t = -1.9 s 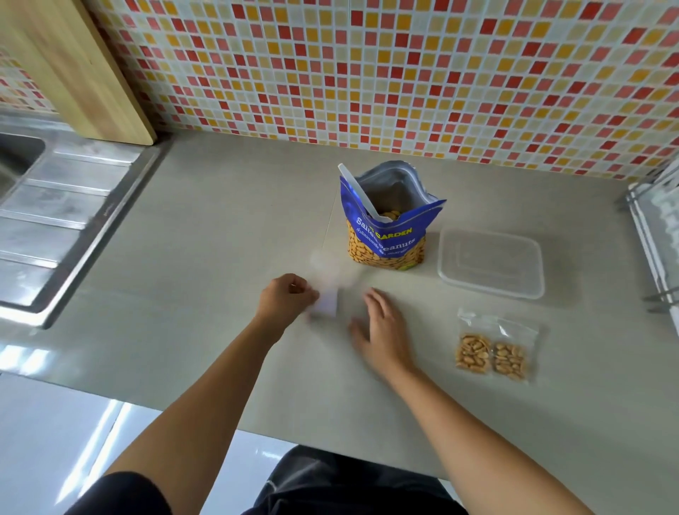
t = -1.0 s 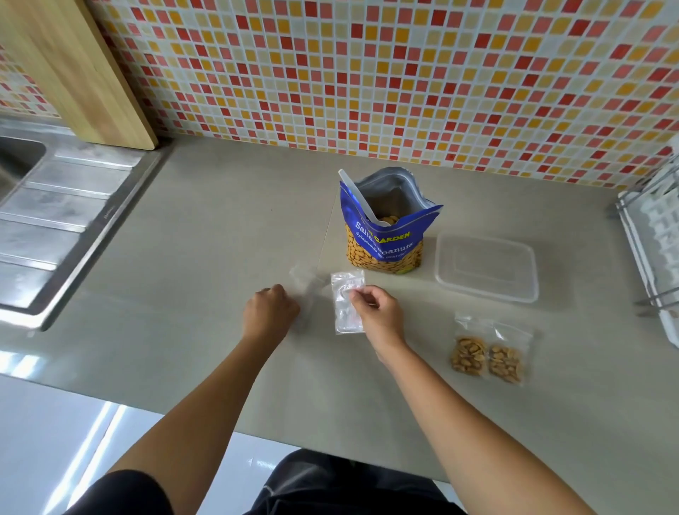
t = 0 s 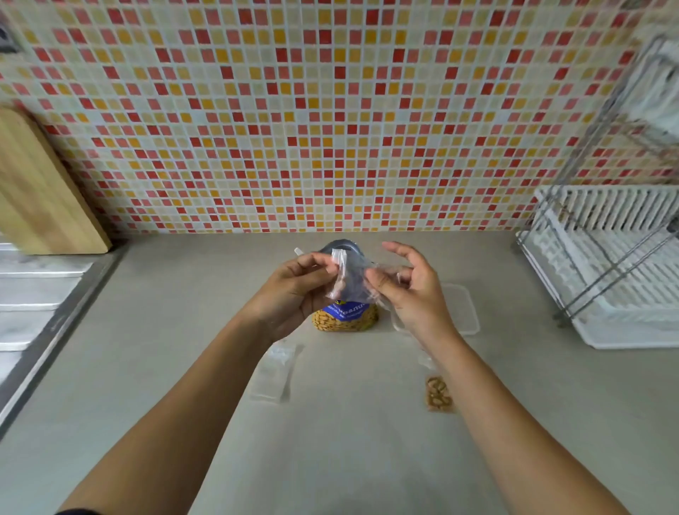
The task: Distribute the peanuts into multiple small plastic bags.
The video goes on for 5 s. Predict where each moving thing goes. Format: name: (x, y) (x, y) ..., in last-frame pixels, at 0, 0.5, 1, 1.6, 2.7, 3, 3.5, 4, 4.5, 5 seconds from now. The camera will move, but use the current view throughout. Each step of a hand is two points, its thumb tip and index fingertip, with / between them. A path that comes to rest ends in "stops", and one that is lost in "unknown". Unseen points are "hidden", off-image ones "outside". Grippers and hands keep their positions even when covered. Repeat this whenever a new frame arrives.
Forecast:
small clear zip bag: (359, 278) (363, 228) (360, 238) (344, 242) (346, 249) (350, 250) (352, 243) (347, 243) (348, 244) (370, 238)
left hand: (335, 270)/(341, 262) (328, 233)/(340, 231) (336, 228)/(342, 226) (312, 234)/(320, 232) (318, 244)/(328, 241) (321, 246)/(332, 245) (316, 236)/(326, 235) (312, 236)/(320, 231) (322, 242)/(332, 238) (312, 227)/(301, 225)
right hand: (365, 272)/(380, 245) (377, 256)/(379, 230) (378, 232)/(375, 236) (366, 234)/(360, 233) (321, 271)/(338, 217) (324, 271)/(339, 222) (343, 260)/(353, 218) (365, 229)/(383, 207) (325, 266)/(341, 217) (345, 249)/(360, 218)

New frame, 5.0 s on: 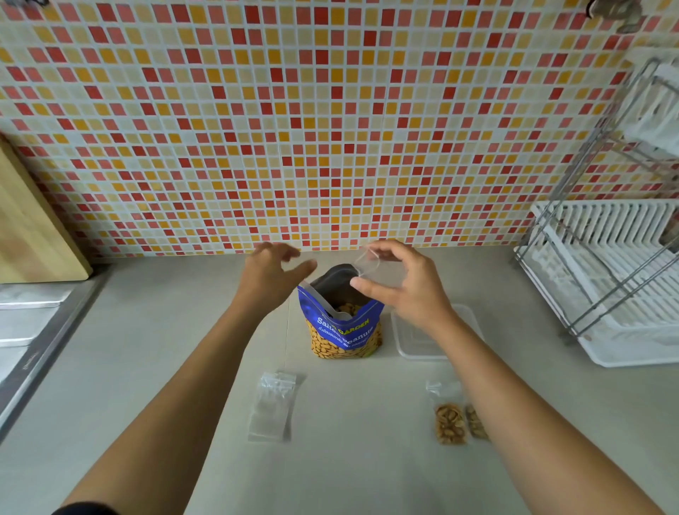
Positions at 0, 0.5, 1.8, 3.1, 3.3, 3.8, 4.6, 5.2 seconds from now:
white plastic spoon: (320, 299) (345, 301) (323, 285) (313, 233) (310, 260) (337, 299) (339, 296) (337, 289)
small clear zip bag: (377, 269) (384, 284) (389, 283) (372, 281) (383, 281) (380, 287) stops
left hand: (314, 256)/(300, 253) (352, 283)/(343, 289) (283, 258)/(291, 270) (263, 197)/(274, 208) (273, 224)/(285, 238) (335, 275)/(327, 286) (324, 274)/(326, 285) (306, 263)/(309, 274)
right hand: (352, 281)/(365, 247) (361, 288)/(375, 264) (369, 292)/(384, 263) (353, 287)/(371, 262) (367, 283)/(383, 260) (364, 293)/(378, 269) (370, 295)/(378, 270) (372, 294)/(381, 271)

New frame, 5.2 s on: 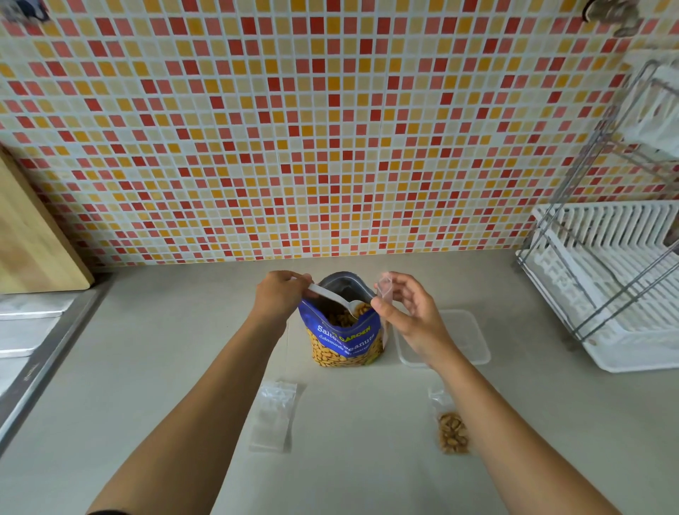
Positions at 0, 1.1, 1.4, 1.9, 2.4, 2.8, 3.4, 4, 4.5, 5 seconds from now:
white plastic spoon: (335, 297) (305, 260) (319, 248) (304, 223) (317, 307) stops
stack of small clear plastic bags: (274, 415) (274, 415) (274, 415) (274, 415) (274, 415) (274, 415) (274, 415) (274, 415) (278, 405) (283, 405)
small clear zip bag: (385, 295) (366, 297) (364, 292) (368, 289) (390, 290) (389, 289) (420, 391) (415, 420) stops
left hand: (305, 271)/(309, 282) (267, 232)/(271, 236) (297, 204)/(302, 216) (262, 187)/(270, 196) (330, 277)/(319, 262) (382, 305)/(384, 300) (431, 414)/(420, 417) (405, 415)/(382, 410) (275, 420)/(254, 415) (283, 407)/(282, 410)
right hand: (372, 303)/(381, 278) (344, 310)/(362, 275) (338, 298)/(357, 269) (348, 289)/(371, 266) (378, 267)/(402, 259) (393, 260)/(399, 262) (420, 372)/(432, 373) (426, 389)/(435, 379) (329, 413)/(332, 405) (306, 404)/(308, 393)

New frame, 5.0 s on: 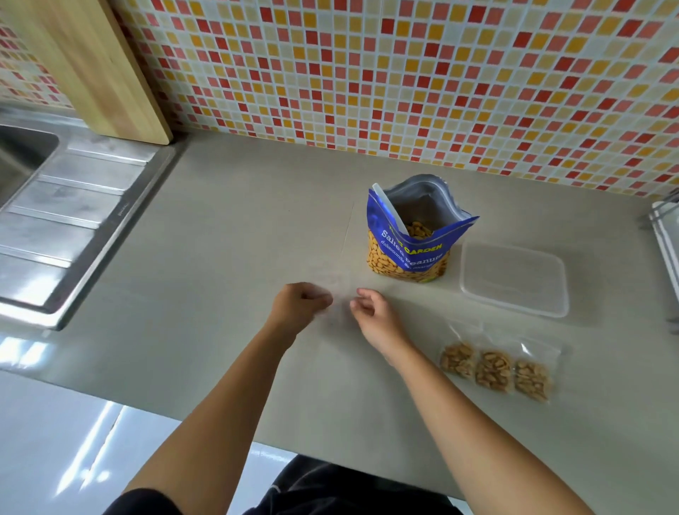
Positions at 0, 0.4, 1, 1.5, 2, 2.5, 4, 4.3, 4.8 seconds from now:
stack of small clear plastic bags: (331, 296) (312, 303) (311, 297) (313, 304) stops
small clear zip bag: hidden (357, 307) (376, 308) (385, 298) (431, 222) (449, 186) (438, 181) (439, 188) (464, 193)
left hand: (329, 298)/(328, 300) (312, 312)/(300, 289) (312, 308)/(313, 288) (365, 279)/(371, 269) (391, 206)/(412, 210) (404, 177)/(431, 164) (404, 170)/(413, 169) (405, 174)/(415, 172) (408, 149)/(391, 149)
right hand: (352, 302)/(355, 293) (359, 305)/(361, 298) (389, 307)/(380, 300) (379, 295)/(393, 274) (446, 215)/(475, 181) (454, 182)/(481, 152) (401, 212)/(436, 134) (406, 207)/(436, 141) (429, 209)/(450, 157)

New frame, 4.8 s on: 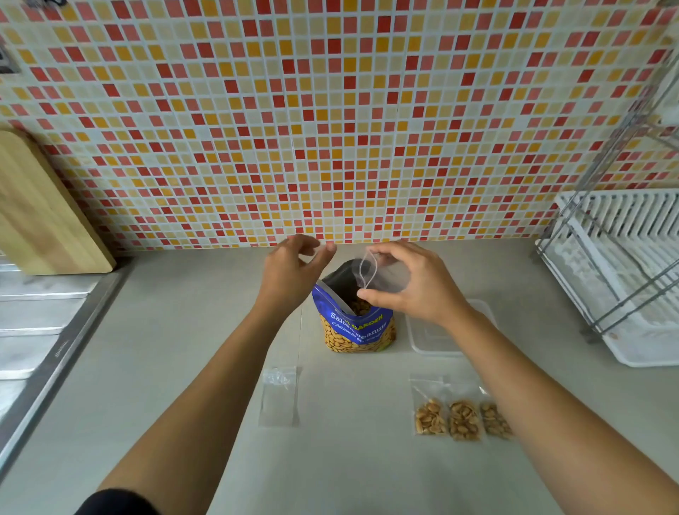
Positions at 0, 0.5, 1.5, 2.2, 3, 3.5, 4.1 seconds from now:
white plastic spoon: (335, 298) (361, 293) (351, 292) (326, 283) (334, 230) (322, 245) (355, 291)
small clear zip bag: (383, 273) (398, 278) (397, 277) (409, 281) (376, 278) (397, 276) (393, 287)
left hand: (333, 246)/(321, 246) (362, 282)/(355, 282) (328, 273)/(337, 276) (295, 262)/(297, 267) (327, 196)/(331, 208) (303, 218)/(309, 223) (344, 272)/(345, 277)
right hand: (359, 292)/(366, 247) (376, 285)/(388, 261) (384, 282)/(391, 258) (386, 288)/(402, 259) (344, 284)/(365, 259) (380, 281)/(395, 259) (380, 292)/(390, 271)

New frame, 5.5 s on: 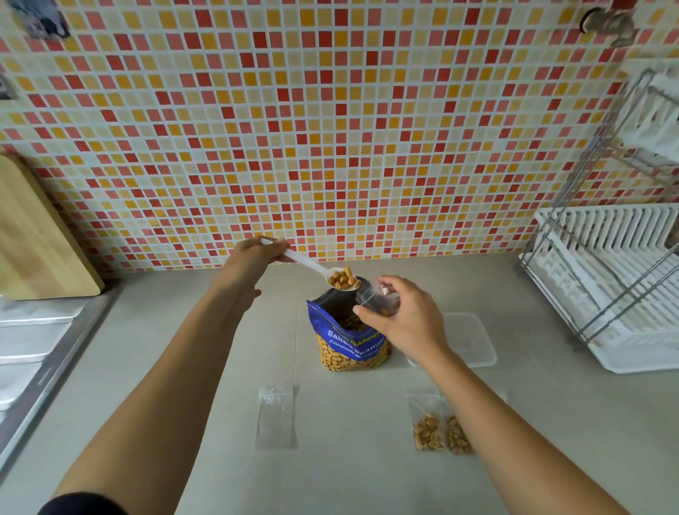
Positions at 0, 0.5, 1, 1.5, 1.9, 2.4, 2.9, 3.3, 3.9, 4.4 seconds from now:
white plastic spoon: (311, 263) (334, 236) (332, 309) (322, 306) stops
stack of small clear plastic bags: (276, 417) (276, 417) (276, 417) (276, 417) (276, 417) (276, 417) (276, 417) (277, 411) (306, 413) (291, 397)
small clear zip bag: (379, 299) (370, 293) (389, 301) (407, 295) (426, 325) (402, 417) (401, 428) (400, 423) (398, 416) (398, 416)
left hand: (288, 236)/(286, 241) (324, 195)/(326, 204) (337, 300)/(327, 289) (393, 317)/(388, 304) (413, 324)/(415, 344) (391, 423)/(391, 430) (323, 407)/(317, 410) (269, 428)/(253, 418) (300, 401)/(297, 408) (288, 401)/(281, 389)
right hand: (354, 306)/(376, 277) (348, 298)/(368, 277) (382, 283)/(399, 278) (410, 275)/(413, 275) (431, 294)/(429, 295) (411, 389)/(408, 389) (400, 391)/(401, 387) (346, 412)/(347, 410) (323, 411)/(320, 402) (319, 411)/(313, 404)

